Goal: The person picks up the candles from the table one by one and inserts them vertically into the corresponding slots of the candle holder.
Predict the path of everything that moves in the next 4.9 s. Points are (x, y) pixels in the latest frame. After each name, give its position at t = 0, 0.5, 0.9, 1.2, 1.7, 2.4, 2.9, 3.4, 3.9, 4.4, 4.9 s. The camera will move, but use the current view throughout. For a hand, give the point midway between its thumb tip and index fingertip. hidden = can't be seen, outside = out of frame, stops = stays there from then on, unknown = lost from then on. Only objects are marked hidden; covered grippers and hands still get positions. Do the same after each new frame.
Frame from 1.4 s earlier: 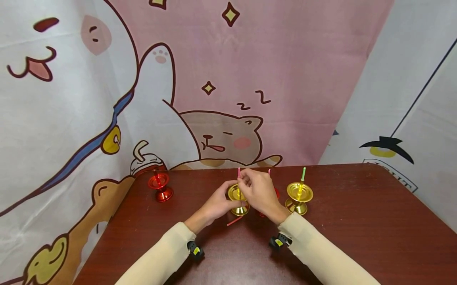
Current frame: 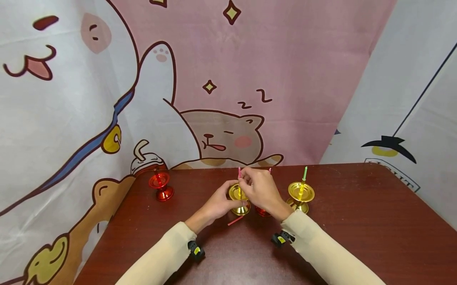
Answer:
left hand: (249, 193) (249, 193) (249, 193) (249, 193) (248, 193) (247, 192) (238, 188) (193, 175) (159, 171) (157, 173) (162, 175)
right hand: (246, 180) (246, 180) (244, 175) (244, 175) (244, 176) (249, 204) (243, 227) (237, 225) (240, 232) (247, 227) (252, 227)

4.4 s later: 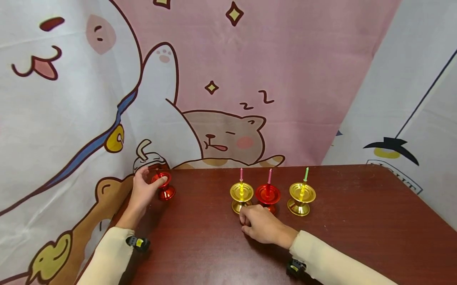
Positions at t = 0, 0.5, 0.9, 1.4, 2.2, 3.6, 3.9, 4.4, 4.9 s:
red candle: (241, 223) (245, 223) (245, 225) (247, 229) (240, 219) (220, 182) (215, 177) (211, 174) (210, 175)
red candle holder: (164, 186) (164, 184) (166, 184) (177, 186) (192, 189) (208, 194) (210, 196) stops
left hand: (159, 172) (164, 175) (168, 178) (181, 180) (198, 184) (217, 190) (221, 192) stops
right hand: (247, 227) (253, 228) (256, 229) (260, 234) (251, 225) (224, 189) (219, 184) (216, 180) (215, 180)

